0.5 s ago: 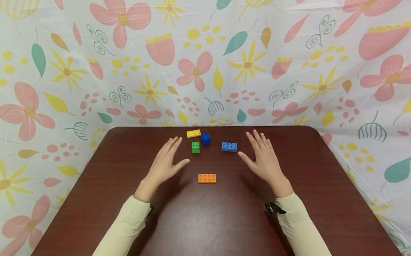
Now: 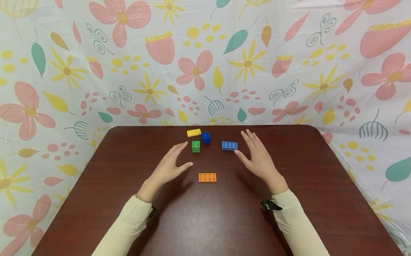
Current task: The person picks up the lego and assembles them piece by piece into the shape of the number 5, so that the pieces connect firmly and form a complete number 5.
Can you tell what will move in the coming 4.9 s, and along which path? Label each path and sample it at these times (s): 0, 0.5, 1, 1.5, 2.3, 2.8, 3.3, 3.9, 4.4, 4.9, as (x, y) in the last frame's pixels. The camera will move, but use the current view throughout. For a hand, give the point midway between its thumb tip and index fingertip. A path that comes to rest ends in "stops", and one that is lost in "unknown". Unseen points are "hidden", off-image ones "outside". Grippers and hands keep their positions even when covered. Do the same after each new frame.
left hand: (197, 154) (202, 159) (205, 167) (206, 172) (208, 175) stops
right hand: (245, 143) (238, 144) (230, 143) (218, 145) (208, 144) (206, 145) (204, 145) (204, 144) (206, 145) (210, 144)

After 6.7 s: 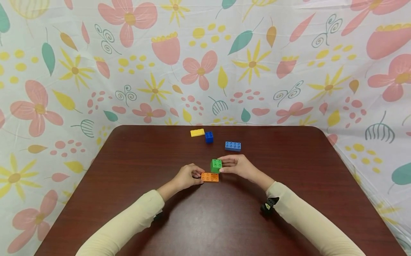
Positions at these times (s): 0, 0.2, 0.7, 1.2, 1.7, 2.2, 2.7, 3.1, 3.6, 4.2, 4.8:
green square lego brick: (216, 166) (216, 168) (216, 172) stops
right hand: (225, 165) (225, 167) (224, 171) (223, 172) stops

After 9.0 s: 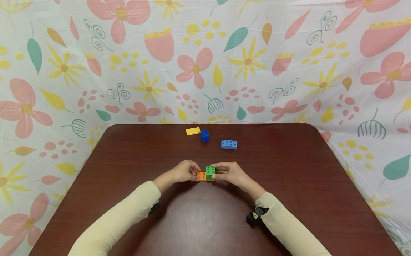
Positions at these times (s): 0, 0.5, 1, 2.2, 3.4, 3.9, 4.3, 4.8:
left hand: (206, 177) (205, 169) (215, 158) (228, 142) (229, 144) (228, 144) stops

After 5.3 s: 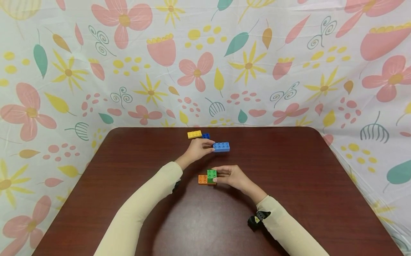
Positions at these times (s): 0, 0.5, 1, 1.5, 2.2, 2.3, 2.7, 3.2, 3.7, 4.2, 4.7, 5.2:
light blue rectangular lego brick: (222, 146) (217, 146) (214, 149) (211, 152) (207, 159) (207, 162) (207, 168) (207, 169) (207, 171) stops
left hand: (221, 146) (216, 146) (213, 149) (210, 153) (206, 160) (206, 162) (205, 167) (208, 171) (209, 173) (210, 175) (213, 173) (215, 173)

